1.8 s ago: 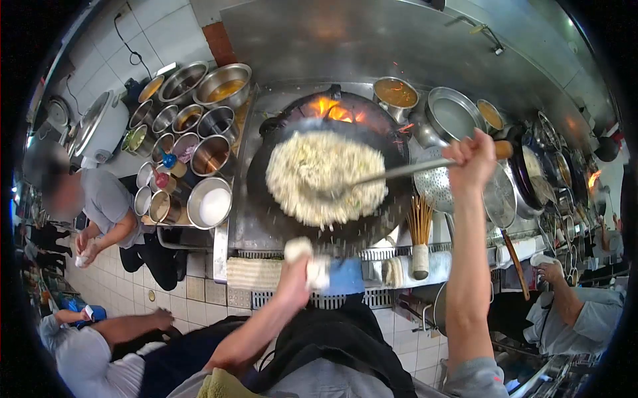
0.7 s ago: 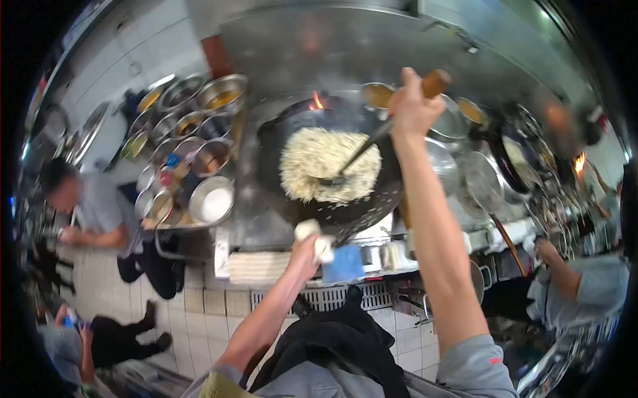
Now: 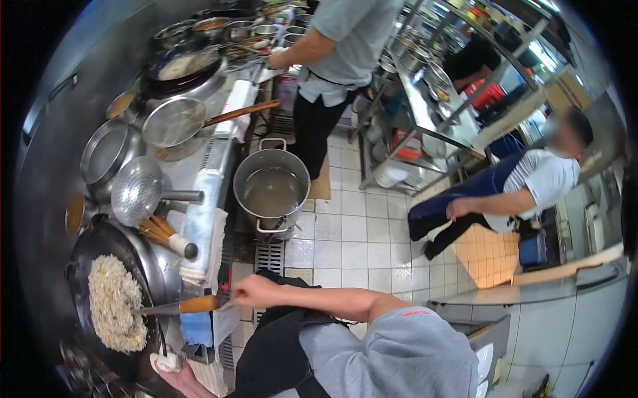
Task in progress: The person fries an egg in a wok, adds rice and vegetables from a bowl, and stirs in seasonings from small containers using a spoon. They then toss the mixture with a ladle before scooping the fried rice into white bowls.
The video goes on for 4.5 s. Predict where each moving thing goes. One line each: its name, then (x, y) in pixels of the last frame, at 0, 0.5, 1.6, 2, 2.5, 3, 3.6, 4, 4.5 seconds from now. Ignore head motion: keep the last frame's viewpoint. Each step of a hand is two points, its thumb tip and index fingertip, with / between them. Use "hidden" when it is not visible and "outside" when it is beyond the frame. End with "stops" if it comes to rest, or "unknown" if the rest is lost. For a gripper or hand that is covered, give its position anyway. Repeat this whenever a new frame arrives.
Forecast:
large black wok: (118, 300) (116, 301) (124, 314) (122, 314) (128, 313) (108, 293) stops
long steel ladle with wooden handle: (165, 309) (165, 309) (162, 299) (145, 300) (121, 286) (139, 285) (131, 288) (134, 283) (134, 283)
bunched white cloth: (165, 362) (166, 362) (179, 346) (182, 346) (204, 346) (180, 331) (189, 321) (192, 326) (192, 326)
left hand: (153, 356)/(157, 349) (152, 358)/(154, 353) (158, 358)/(156, 352) (175, 362)/(173, 356) (174, 356)/(169, 350) (163, 340)/(157, 342) (187, 337)/(164, 343) outside outside
right hand: (237, 302)/(240, 295) (401, 256)/(430, 255) (180, 313)/(160, 299) (173, 322)/(149, 303) (146, 309)/(127, 292) (150, 309)/(143, 299) (153, 287)/(135, 279) (266, 257)/(273, 259) (273, 270)/(280, 271)

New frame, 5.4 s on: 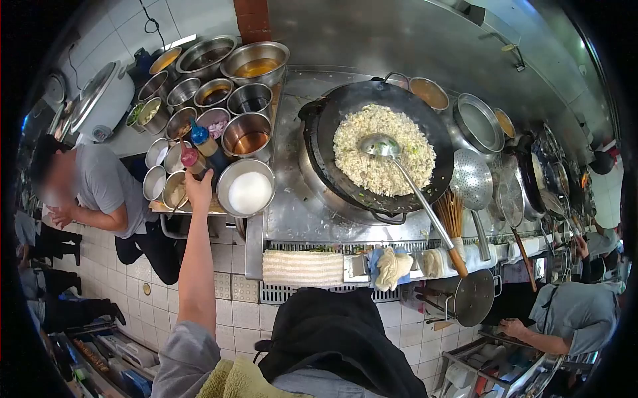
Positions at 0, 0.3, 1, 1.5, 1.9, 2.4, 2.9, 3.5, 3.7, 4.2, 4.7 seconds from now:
long steel ladle with wooden handle: (419, 195) (419, 195) (419, 195) (419, 195) (419, 195) (418, 202) (428, 204) (419, 206) (423, 208) (443, 206) (423, 202)
red-capped sauce squeeze bottle: (194, 165) (195, 165) (196, 164) (195, 163) (189, 167) (164, 178) (357, 160) (374, 148) (365, 170) (310, 223) (176, 165)
left hand: (209, 170)/(196, 165) (209, 170)/(197, 165) (210, 169)/(197, 165) (214, 169)/(196, 161) (209, 166)/(193, 163) (187, 172)/(158, 165) (348, 187)/(351, 155) (368, 176)/(368, 144) (355, 185)/(358, 157) (319, 240)/(305, 209) (194, 171)/(175, 164)
right hand: (426, 360)/(424, 362) (421, 364)/(419, 365) (409, 374)/(408, 374) (402, 375)/(399, 372) (390, 303)/(404, 288) (465, 260)/(471, 247) (445, 272)/(447, 259) (446, 272)/(446, 259) (445, 268)/(445, 257) (450, 278)/(456, 256) (451, 269)/(455, 243)

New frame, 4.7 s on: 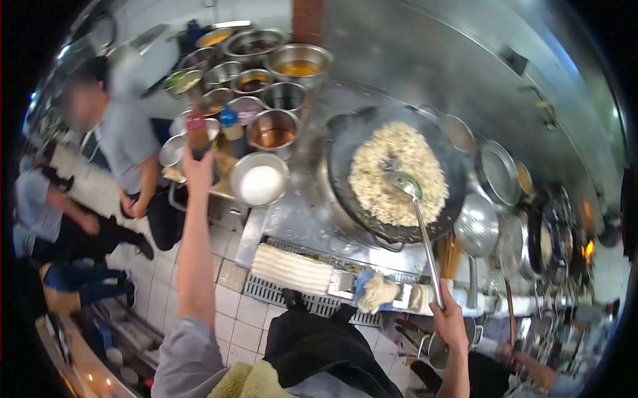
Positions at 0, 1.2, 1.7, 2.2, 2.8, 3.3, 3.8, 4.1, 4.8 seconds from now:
large black wok: (397, 174) (397, 174) (397, 174) (404, 188) (406, 201) (405, 213) (413, 179) (413, 179) (411, 215)
long steel ladle with wooden handle: (425, 237) (425, 274) (418, 269) (434, 290) (422, 290) (445, 243) (421, 228) (399, 215) (417, 278)
bunched white cloth: (379, 293) (383, 287) (364, 262) (384, 262) (365, 272) (364, 293) (367, 249) (374, 244) (385, 290)
red-capped sauce squeeze bottle: (199, 139) (222, 146) stops
left hand: (214, 150)/(199, 138) (385, 301)/(385, 281) (363, 252)/(373, 255) (387, 258)/(391, 256) (369, 276)/(372, 274) (373, 283)/(374, 274) (377, 242)/(376, 242) (382, 231)/(382, 238) (392, 278)/(394, 274)
right hand: (434, 307)/(444, 282) (458, 333)/(466, 305) (451, 330)/(462, 302) (473, 372)/(478, 344) (456, 367)/(465, 337) (474, 339)/(486, 308) (438, 295)/(441, 273) (425, 279)/(429, 258) (459, 356)/(462, 327)

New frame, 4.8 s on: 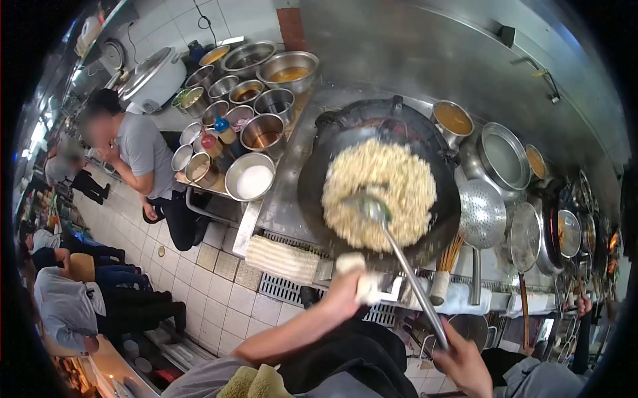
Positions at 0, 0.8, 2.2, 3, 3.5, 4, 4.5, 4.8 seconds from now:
large black wok: (379, 197) (390, 192) (370, 203) (398, 297) outside (254, 371) (284, 290) (313, 254)
long steel ladle with wooden handle: (407, 269) (431, 290) (368, 288) (250, 348) outside outside (183, 359) (203, 289)
bunched white cloth: (359, 277) (358, 263) (309, 257) (272, 222) (237, 300) (231, 252) (268, 211) (245, 163)
left hand: (364, 264)/(367, 260) (362, 252)/(369, 254) (316, 256)/(319, 254) (276, 220)/(271, 208) (240, 311)/(246, 315) (228, 260)/(236, 263) (273, 220)/(274, 223) (250, 176)/(262, 182)
right hand: (435, 356)/(442, 323) (456, 359)/(462, 328) (365, 334)/(355, 315) (195, 330)/(244, 325) (103, 334)/(134, 362) (172, 375)/outside (144, 281)/(155, 321) (159, 232)/(176, 266)

